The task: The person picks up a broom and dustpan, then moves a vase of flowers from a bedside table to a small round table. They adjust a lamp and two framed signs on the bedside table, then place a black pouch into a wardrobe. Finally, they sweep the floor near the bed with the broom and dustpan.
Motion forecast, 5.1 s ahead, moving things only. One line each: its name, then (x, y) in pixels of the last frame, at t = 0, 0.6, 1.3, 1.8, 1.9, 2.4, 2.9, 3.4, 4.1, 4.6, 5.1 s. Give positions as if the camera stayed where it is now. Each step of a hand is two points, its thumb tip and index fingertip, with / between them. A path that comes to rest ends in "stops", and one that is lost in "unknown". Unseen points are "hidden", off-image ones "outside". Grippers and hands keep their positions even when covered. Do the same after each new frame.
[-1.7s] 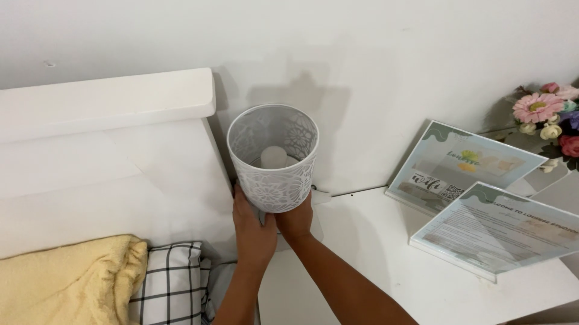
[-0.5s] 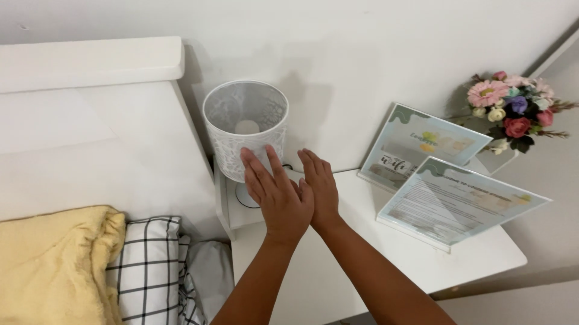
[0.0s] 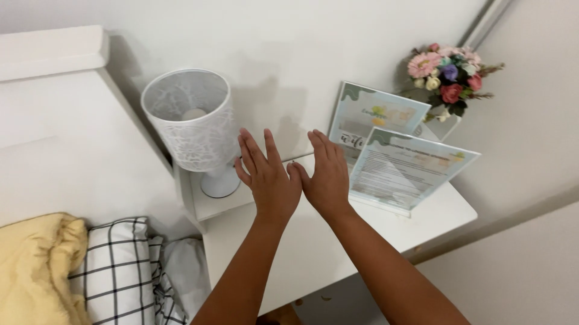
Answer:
framed welcome sign with text: (404, 172) (404, 172) (408, 175) (411, 171) (409, 169) (403, 166) (312, 153) (297, 152) (293, 143) stops
framed wifi sign with QR code: (373, 117) (373, 117) (373, 117) (373, 117) (373, 117) (373, 117) (373, 117) (373, 117) (372, 131) (365, 124) (362, 124)
left hand: (288, 166)/(264, 132) (381, 172)/(375, 125) (394, 162)/(399, 127) (388, 154)/(401, 124) (389, 153)/(400, 124) (389, 150)/(397, 132) (298, 136)/(298, 132) (275, 133)/(280, 131) (322, 136)/(334, 102) (329, 134)/(335, 104) (324, 136)/(338, 99)
right hand: (294, 165)/(311, 134) (398, 164)/(424, 130) (412, 155)/(423, 141) (416, 155)/(428, 140) (415, 154)/(428, 137) (406, 157)/(421, 147) (314, 143)/(321, 128) (302, 132)/(302, 118) (387, 109)/(381, 104) (384, 101)/(377, 97) (357, 121)/(372, 82)

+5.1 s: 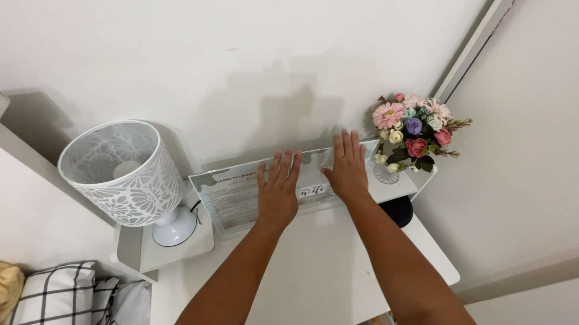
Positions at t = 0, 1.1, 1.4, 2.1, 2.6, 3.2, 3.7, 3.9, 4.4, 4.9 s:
left hand: (284, 188)/(298, 153) (286, 169)/(291, 159) (284, 161)/(290, 155) (276, 161)/(286, 160) (283, 168)/(300, 154) (285, 164)/(297, 144) (299, 176)/(307, 141) (309, 191)/(312, 148) (351, 231)/(338, 180) (383, 261)/(372, 204)
right hand: (323, 171)/(338, 134) (322, 155)/(321, 153) (321, 155)/(320, 153) (321, 154)/(321, 150) (317, 164)/(317, 136) (317, 177)/(319, 140) (317, 187)/(315, 149) (325, 196)/(330, 158) (369, 239)/(385, 194) (401, 267)/(422, 224)

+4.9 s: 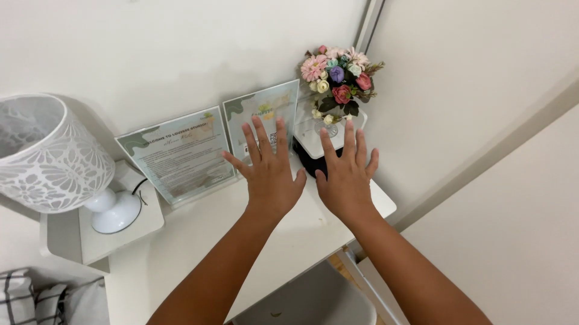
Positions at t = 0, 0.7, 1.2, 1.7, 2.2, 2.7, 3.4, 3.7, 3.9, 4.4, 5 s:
black zippered headphone case: (312, 162) (312, 162) (312, 162) (337, 157) (338, 157) (346, 162) (344, 167) (341, 173) (339, 178) (336, 183) (339, 191)
left hand: (302, 173)/(277, 122) (321, 193)/(298, 147) (322, 199)/(302, 161) (323, 206)/(304, 168) (329, 208)/(323, 177) (328, 202)/(325, 172) (332, 205)/(317, 184) (330, 210)/(311, 189) (327, 211)/(309, 193) (318, 211)/(293, 185) (319, 204)/(308, 213)
right hand: (318, 175)/(324, 132) (345, 199)/(358, 163) (323, 202)/(329, 169) (335, 193)/(326, 167) (329, 178)/(328, 172) (333, 183)/(356, 160) (329, 197)/(354, 173) (322, 206)/(350, 181) (322, 214)/(347, 187) (322, 217)/(348, 186) (334, 201)/(354, 207)

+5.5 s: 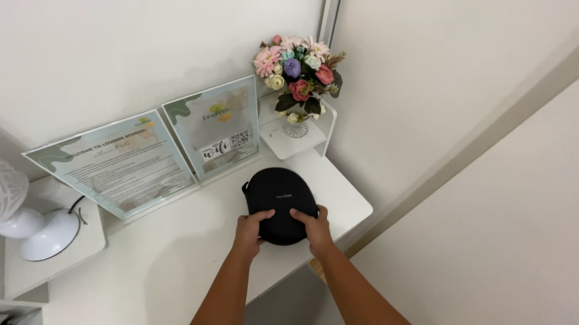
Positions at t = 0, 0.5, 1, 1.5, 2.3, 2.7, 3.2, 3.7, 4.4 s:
black zippered headphone case: (281, 204) (274, 212) (375, 285) outside hidden hidden hidden hidden hidden
left hand: (272, 210)/(261, 216) (266, 213)/(267, 215) (355, 280)/(327, 231) outside unknown
right hand: (293, 209)/(315, 205) (265, 271)/(286, 216) outside/(396, 304) outside unknown

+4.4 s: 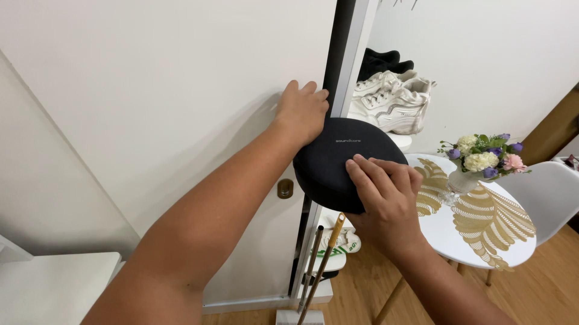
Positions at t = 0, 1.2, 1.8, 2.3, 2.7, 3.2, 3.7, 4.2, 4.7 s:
black zippered headphone case: (348, 162) (301, 147) (269, 139) (257, 128) (273, 103) (267, 23) outside outside outside
white sliding wardrobe door: (176, 131) (65, 142) outside outside stops
left hand: (314, 115)/(317, 112) (206, 133)/(221, 108) (161, 135)/(167, 107) (188, 128)/(183, 85) (211, 119)/(199, 55) (218, 73)/outside outside outside outside
right hand: (347, 197)/(350, 164) (305, 182)/(310, 144) (272, 178)/(268, 136) (256, 167)/(253, 124) (263, 140)/(261, 98) (247, 69)/(244, 5) (232, 7)/outside outside outside

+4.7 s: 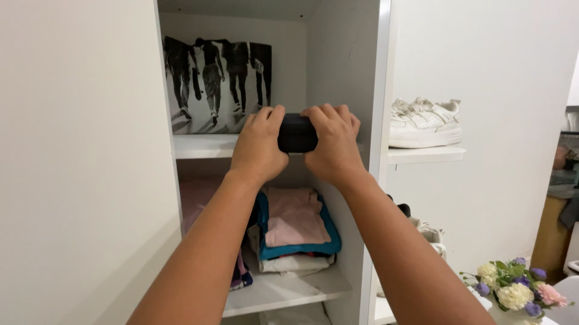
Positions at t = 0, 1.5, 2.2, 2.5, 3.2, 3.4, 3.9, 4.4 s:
white sliding wardrobe door: (86, 172) (86, 172) (86, 172) (86, 172) (44, 276) (32, 290) (36, 284) (39, 282)
left hand: (275, 151)/(282, 115) (288, 164)/(299, 124) (292, 171)/(289, 130) (281, 191)/(273, 139) (199, 270)/(182, 210) (183, 291)/(173, 224) (179, 309)/(169, 234) (183, 314)/(172, 236)
right hand: (317, 147)/(304, 120) (312, 171)/(315, 127) (313, 179)/(306, 136) (297, 186)/(297, 138) (199, 267)/(188, 214) (186, 286)/(178, 228) (188, 298)/(179, 239) (187, 293)/(182, 236)

